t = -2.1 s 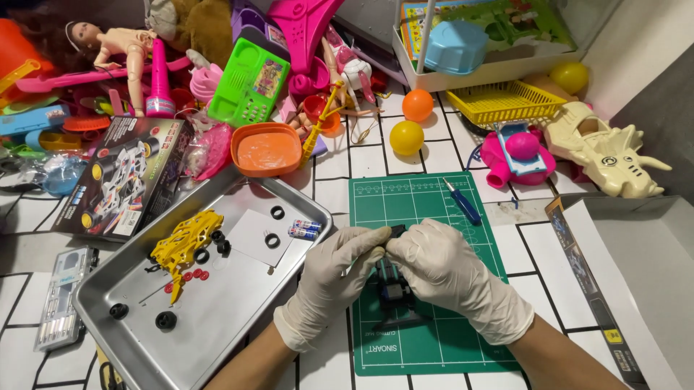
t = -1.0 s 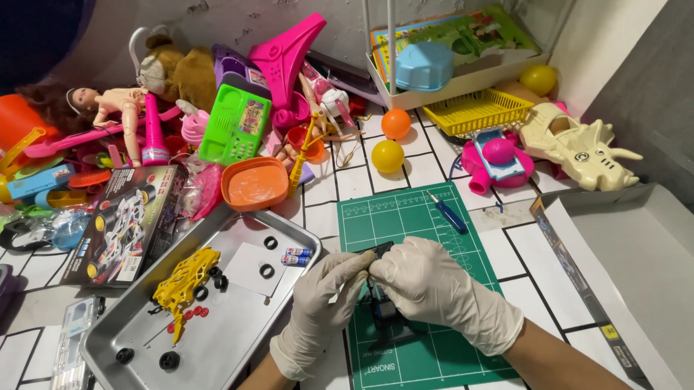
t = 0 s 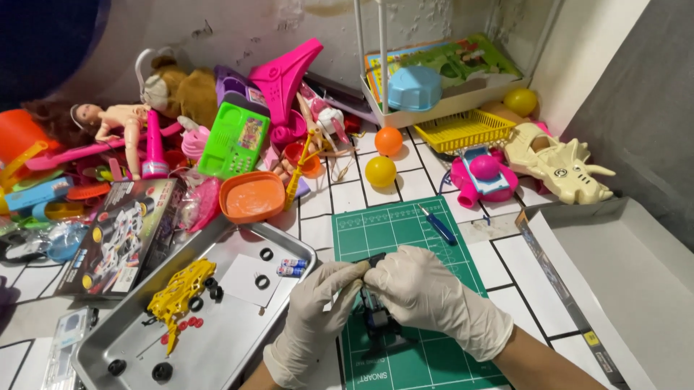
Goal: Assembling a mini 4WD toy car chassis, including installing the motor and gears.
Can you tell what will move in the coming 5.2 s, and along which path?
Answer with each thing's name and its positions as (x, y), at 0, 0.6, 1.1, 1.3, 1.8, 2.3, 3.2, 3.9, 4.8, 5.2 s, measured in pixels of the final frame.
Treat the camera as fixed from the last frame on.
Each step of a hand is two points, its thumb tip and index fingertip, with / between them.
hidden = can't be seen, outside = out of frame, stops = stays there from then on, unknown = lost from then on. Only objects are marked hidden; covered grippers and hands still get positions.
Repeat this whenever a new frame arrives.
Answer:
black wheel on a metal axle: (365, 273) (366, 268) (369, 270) (366, 272) (362, 272) (365, 272) (363, 273) (365, 267) (371, 247) (373, 246)
left hand: (360, 282)/(358, 264) (358, 279)/(362, 261) (358, 281)/(363, 265) (360, 281)/(360, 263) (363, 277)/(360, 260) (364, 276)/(361, 261) (362, 275)/(360, 260) (354, 269)/(355, 253) (342, 297)/(346, 290) (317, 278)/(319, 270)
right hand: (375, 282)/(373, 282) (374, 277)/(368, 271) (384, 269)/(378, 274) (385, 270)/(375, 274) (369, 270)/(379, 275) (368, 269)/(375, 271) (366, 270)/(367, 271) (379, 267)/(376, 262) (378, 250)/(380, 251) (381, 251)/(381, 250)

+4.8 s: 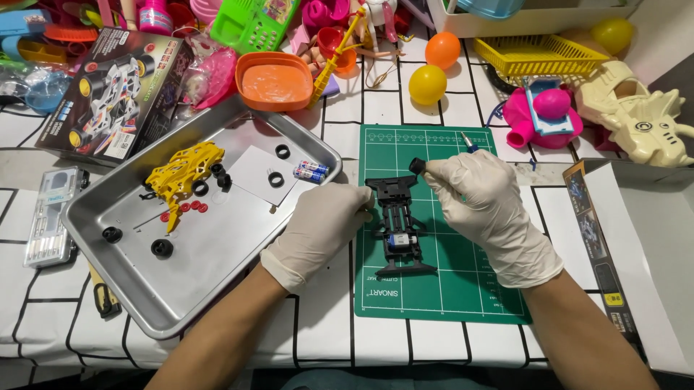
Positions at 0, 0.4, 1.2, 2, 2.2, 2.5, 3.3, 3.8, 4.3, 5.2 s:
black wheel on a metal axle: (418, 166) (418, 165) (413, 168) (401, 187) (402, 189) (402, 194) stops
black rubber tire ring: (275, 180) (275, 180) hidden (395, 187) (396, 189) (398, 194) stops
left hand: (363, 215)/(368, 208) (343, 188)/(347, 180) (308, 168)/(316, 144) (397, 191)/(402, 170) (399, 194)/(402, 172) (397, 198)/(399, 178) (406, 200)/(406, 177) (405, 198)/(405, 175) (404, 197)/(405, 176) (408, 203)/(409, 179)
right hand: (425, 170)/(426, 172) (426, 173)/(426, 171) (424, 177)/(420, 172) (410, 193)/(416, 192) (410, 195)/(415, 195) (410, 194)/(411, 198) (407, 193)/(407, 196) (404, 193)/(404, 195) (406, 193)/(403, 194) (409, 196)/(403, 195)

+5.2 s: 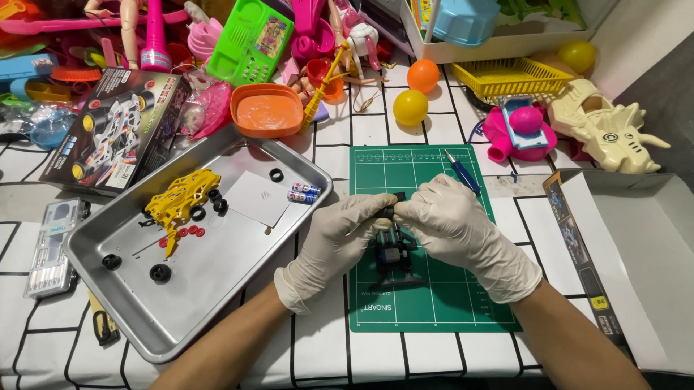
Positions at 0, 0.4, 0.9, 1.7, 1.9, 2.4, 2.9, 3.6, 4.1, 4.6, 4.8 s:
right hand: (395, 211)/(390, 210) (396, 211)/(387, 209) (394, 212)/(391, 213) (391, 211)/(390, 212) (393, 212)/(393, 214) (391, 212)/(395, 217) (391, 213)/(399, 220) (388, 215)/(394, 219) (388, 214)/(395, 220) (398, 215)/(401, 217) (397, 217)/(400, 221)

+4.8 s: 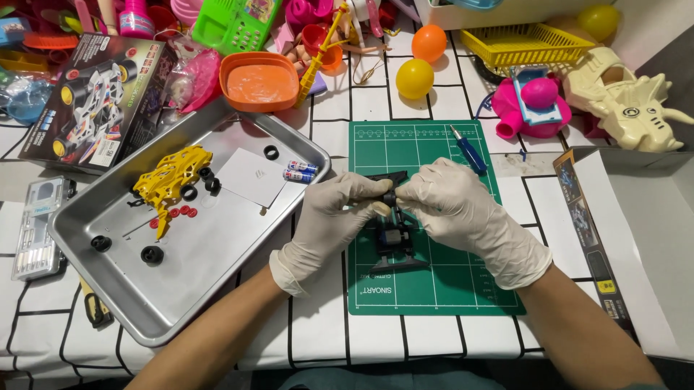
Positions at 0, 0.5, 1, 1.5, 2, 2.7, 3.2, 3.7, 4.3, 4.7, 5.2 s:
left hand: (391, 203)/(389, 182) (388, 203)/(388, 186) (393, 205)/(394, 184) (395, 199)/(399, 175) (395, 199)/(401, 173) (393, 194)/(396, 175) (394, 201)/(397, 174) (396, 201)/(397, 174) (391, 199)/(388, 182) (397, 197)/(396, 170) (389, 198)/(390, 183)
right hand: (400, 198)/(403, 203) (394, 198)/(403, 205) (395, 197)/(402, 205) (404, 193)/(400, 199) (402, 199)/(401, 202) (400, 192)/(400, 195) (400, 193)/(395, 193) (397, 192)/(393, 195) stops

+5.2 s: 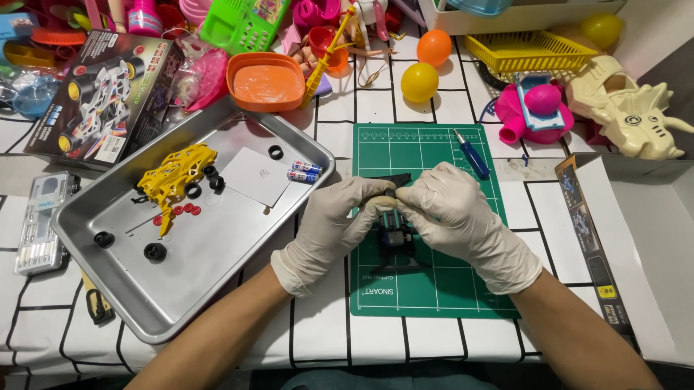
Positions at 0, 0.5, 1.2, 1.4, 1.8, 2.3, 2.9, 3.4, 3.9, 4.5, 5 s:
black wheel on a metal axle: (390, 193) (390, 194) (389, 189) (390, 181) (390, 186) (416, 175) (444, 229) (442, 235) (438, 242) stops
left hand: (392, 198)/(393, 184) (391, 199)/(394, 187) (391, 195)/(394, 179) (388, 186)/(386, 168) (384, 186)/(384, 170) (361, 220)/(363, 212) (392, 222)/(400, 215) (404, 234)/(414, 223) (395, 243)/(403, 240) (413, 254)/(416, 236) (409, 240)/(395, 248)
right hand: (396, 198)/(393, 198) (396, 200)/(394, 203) (397, 191)/(393, 189) (394, 184)/(396, 170) (392, 190)/(396, 182) (417, 172)/(409, 167) (453, 218)/(439, 211) (451, 233)/(446, 229) (451, 240)/(445, 236) stops

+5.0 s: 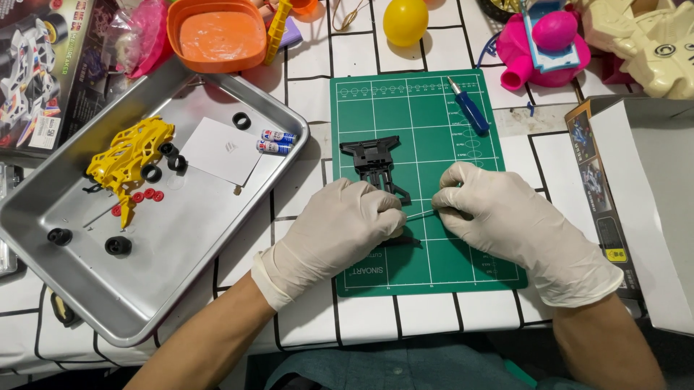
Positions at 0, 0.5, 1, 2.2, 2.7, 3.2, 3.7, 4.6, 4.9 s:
black wheel on a metal axle: (429, 212) (426, 214) (425, 215) (421, 217) (419, 215) (416, 215) (412, 215) stops
left hand: (396, 214)/(381, 225) (382, 214)/(390, 210) (388, 226)/(380, 218) (387, 216)/(379, 217) (391, 218)/(381, 219) (388, 221)/(385, 214) (389, 225)/(388, 210) (383, 227)/(383, 218) (387, 225)/(386, 219)
right hand: (444, 211)/(437, 206) (440, 214)/(433, 208) (440, 214)/(432, 211) (440, 217)/(429, 212) (435, 212)/(426, 204) (428, 213)/(427, 206) (438, 206)/(426, 203) (435, 209)/(417, 203) (434, 208)/(417, 201)

